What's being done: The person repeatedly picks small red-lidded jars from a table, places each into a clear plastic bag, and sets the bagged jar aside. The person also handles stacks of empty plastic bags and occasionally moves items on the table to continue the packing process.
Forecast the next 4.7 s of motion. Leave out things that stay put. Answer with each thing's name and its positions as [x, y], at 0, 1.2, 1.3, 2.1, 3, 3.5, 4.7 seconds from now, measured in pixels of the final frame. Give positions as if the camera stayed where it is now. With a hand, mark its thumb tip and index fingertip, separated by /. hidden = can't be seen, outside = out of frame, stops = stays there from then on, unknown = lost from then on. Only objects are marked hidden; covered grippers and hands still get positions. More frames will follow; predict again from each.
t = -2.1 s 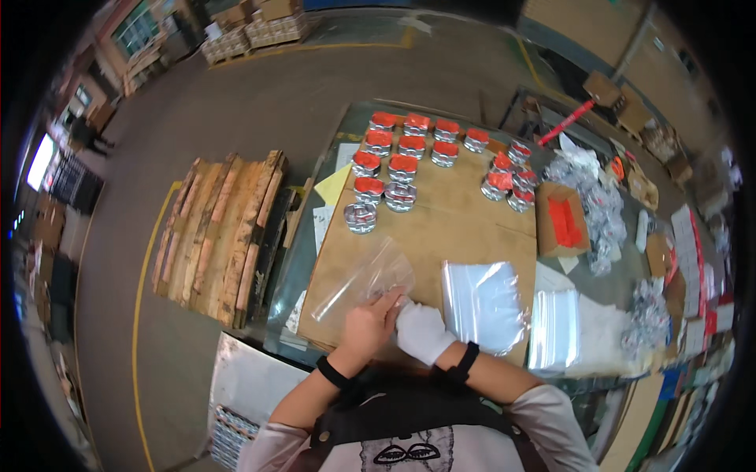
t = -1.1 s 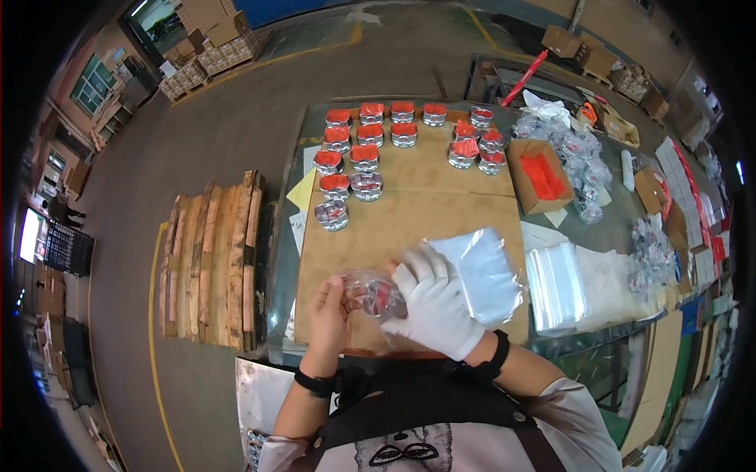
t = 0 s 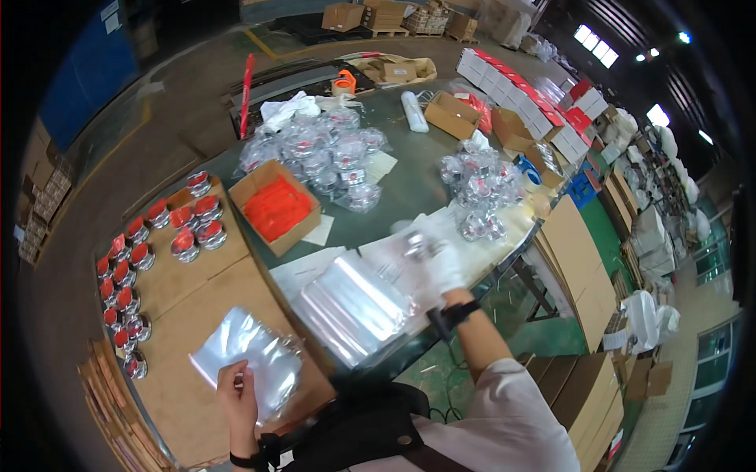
metal piston with red top: [138, 327] [138, 329] [146, 321] [169, 418] [179, 423] [493, 195] hidden
clear plastic bag: hidden [138, 464] [128, 444] [164, 418] [175, 424] [493, 194] hidden
left hand: [249, 373]/[244, 367] [141, 471]/[144, 466] [141, 454]/[142, 450] [168, 432]/[166, 416] [158, 449]/[157, 433] [256, 355]/[246, 354] [134, 466]/[134, 462]
right hand: [415, 244]/[414, 244] [139, 341]/[142, 335] [141, 324]/[148, 320] [167, 421]/[171, 414] [182, 422]/[188, 417] [488, 196]/[488, 189] [139, 363]/[142, 358]

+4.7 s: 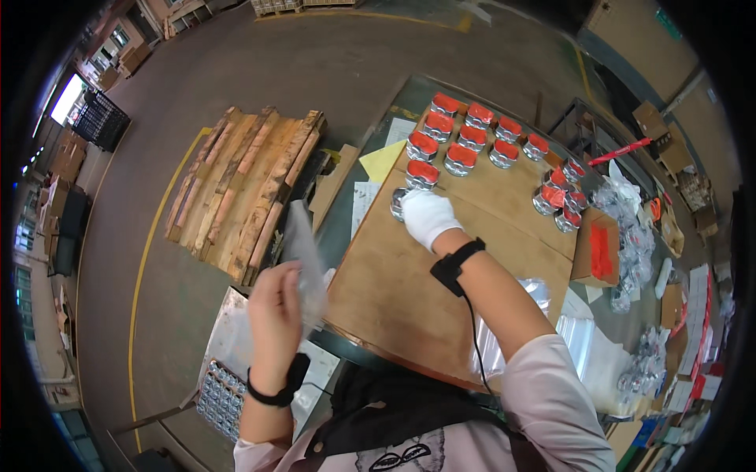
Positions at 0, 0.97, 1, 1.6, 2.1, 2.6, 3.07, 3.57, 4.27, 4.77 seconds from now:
metal piston with red top: [404, 204] [422, 292] [424, 294] [418, 279] [645, 364] hidden hidden hidden hidden hidden
metal piston with red top: [422, 176] [422, 176] [422, 176] [422, 176] [422, 176] [422, 176] [422, 176] [412, 178] [420, 265] [420, 291]
clear plastic bag: [305, 265] [414, 294] [417, 295] [411, 280] [644, 362] hidden hidden hidden hidden hidden
clear plastic bag: hidden hidden hidden hidden hidden hidden [491, 301] [305, 233] [420, 265] [418, 294]
left hand: [295, 272]/[296, 266] [385, 276]/[399, 275] [381, 272]/[396, 274] [411, 301]/[407, 283] [498, 319]/[498, 308] [501, 311]/[496, 310] [480, 302]/[483, 299] [312, 270]/[313, 259] [444, 290]/[449, 275] [403, 312]/[406, 305]
right hand: [408, 203]/[412, 203] [438, 310]/[444, 286] [442, 310]/[454, 281] [415, 287]/[414, 286] [644, 360]/[644, 355] [662, 347]/[668, 342] [510, 306]/[505, 303] [409, 177]/[414, 176] [426, 269]/[418, 263] [427, 313]/[427, 295]

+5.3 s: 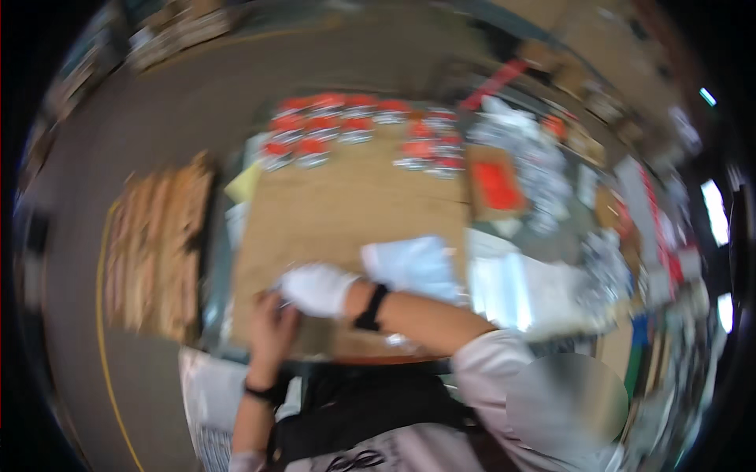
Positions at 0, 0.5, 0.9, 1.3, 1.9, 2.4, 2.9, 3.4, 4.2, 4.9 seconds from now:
metal piston with red top: [287, 287] [595, 289] hidden hidden hidden hidden hidden hidden hidden hidden
metal piston with red top: [416, 155] [416, 155] [416, 155] [416, 155] [384, 161] [323, 283] [308, 287] [311, 287] [604, 285] hidden
clear plastic bag: [283, 290] [596, 288] hidden hidden hidden hidden hidden hidden hidden hidden
clear plastic bag: hidden hidden hidden [399, 269] [259, 240] [312, 265] [312, 291] [312, 290] [603, 286] hidden
left hand: [294, 314]/[283, 296] [404, 285]/[399, 278] [404, 279]/[397, 281] [377, 274]/[378, 269] [254, 263]/[252, 251] [312, 281]/[314, 272] [276, 286]/[289, 287] [319, 312]/[311, 301] [411, 283]/[397, 267] [406, 280]/[402, 277]
right hand: [295, 300]/[294, 297] [598, 276]/[597, 276] [572, 255]/[571, 255] [414, 262]/[410, 264] [386, 170]/[385, 172] [324, 297]/[322, 287] [332, 302]/[337, 279] [321, 298]/[318, 291] [600, 281]/[599, 282] [434, 265]/[430, 267]

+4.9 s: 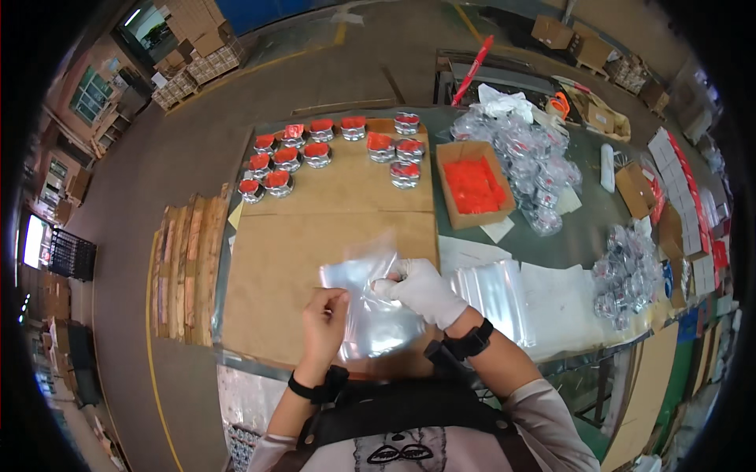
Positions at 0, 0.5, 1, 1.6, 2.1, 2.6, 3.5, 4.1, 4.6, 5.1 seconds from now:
metal piston with red top: [405, 173] [414, 174] [293, 283] [257, 297] [279, 292] [520, 283] hidden hidden hidden hidden
metal piston with red top: [278, 183] [278, 183] [278, 183] [278, 183] [278, 183] [278, 183] [278, 183] [281, 200] [285, 287] [292, 296]
clear plastic bag: [369, 277] [206, 280] [285, 285] [258, 295] [280, 293] [518, 282] hidden hidden hidden hidden
clear plastic bag: hidden hidden hidden hidden hidden hidden [280, 254] [254, 276] [290, 283] [303, 295]
left hand: [354, 300]/[352, 297] [196, 291]/[201, 287] [297, 287]/[305, 290] [239, 290]/[253, 285] [279, 310]/[272, 298] [306, 299]/[313, 293] [273, 289]/[281, 282] [282, 293]/[281, 286] [316, 298]/[320, 282] [306, 311]/[300, 290]
right hand: [372, 287]/[380, 287] [414, 172]/[420, 175] [300, 291]/[302, 280] [270, 300]/[273, 277] [284, 301]/[285, 295] [513, 290]/[513, 284] [276, 286]/[278, 284] [288, 204]/[289, 207] [296, 307]/[293, 289] [309, 298]/[309, 286]

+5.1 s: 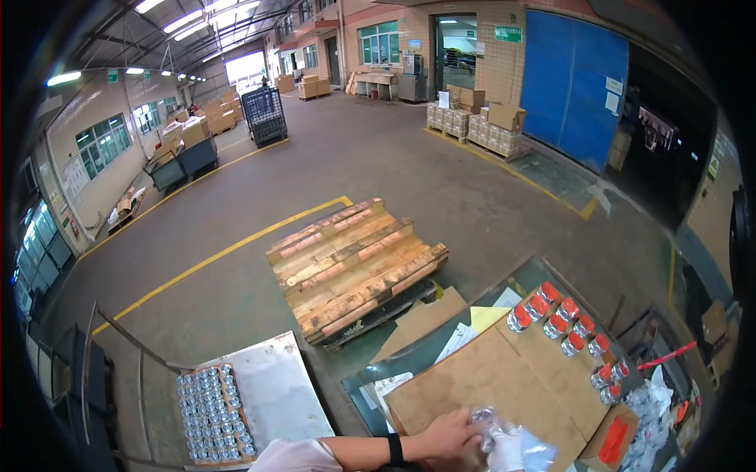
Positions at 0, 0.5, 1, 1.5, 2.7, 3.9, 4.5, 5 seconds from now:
metal piston with red top: [484, 424] [467, 404] hidden hidden hidden hidden hidden hidden
metal piston with red top: [573, 343] [573, 343] [573, 343] [573, 343] [477, 417] [469, 405] hidden hidden
clear plastic bag: [486, 427] [457, 403] hidden hidden hidden hidden hidden hidden
clear plastic bag: hidden hidden hidden [523, 461] [460, 402] [454, 399] hidden hidden
left hand: [478, 439]/[486, 422] [444, 415]/[440, 405] [510, 465]/[507, 457] [522, 467]/[523, 463] [467, 401]/[471, 406] [445, 404]/[455, 390] [528, 458]/[525, 447] [499, 451]/[490, 447]
right hand: [488, 433]/[493, 424] [454, 411]/[451, 409] unknown

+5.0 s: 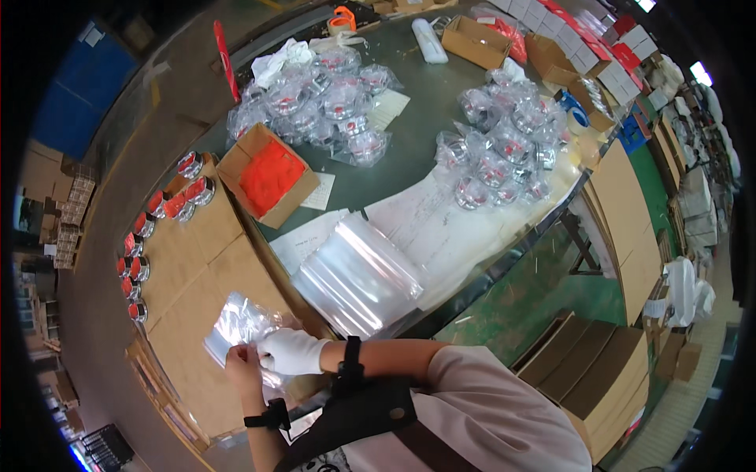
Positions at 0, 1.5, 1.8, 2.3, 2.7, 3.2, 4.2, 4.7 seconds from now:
metal piston with red top: [200, 190] [200, 190] [202, 195] [197, 383] [201, 384] [208, 385] [298, 347] [490, 220]
clear plastic bag: [248, 334] [211, 380] [216, 381] [218, 369] [200, 377] [208, 383] [297, 344] [490, 220]
left hand: [248, 343]/[245, 349] [216, 384]/[217, 384] [221, 385]/[229, 385] [219, 382]/[221, 377] [201, 402]/[201, 391] [220, 402]/[209, 390] [286, 348]/[286, 329] [394, 303]/[394, 273]
right hand: [264, 360]/[267, 353] [205, 264]/[207, 258] [203, 200]/[205, 201] [207, 390]/[206, 382] [209, 395]/[215, 393] [209, 399]/[211, 394] [298, 353]/[295, 324] [497, 216]/[502, 214]

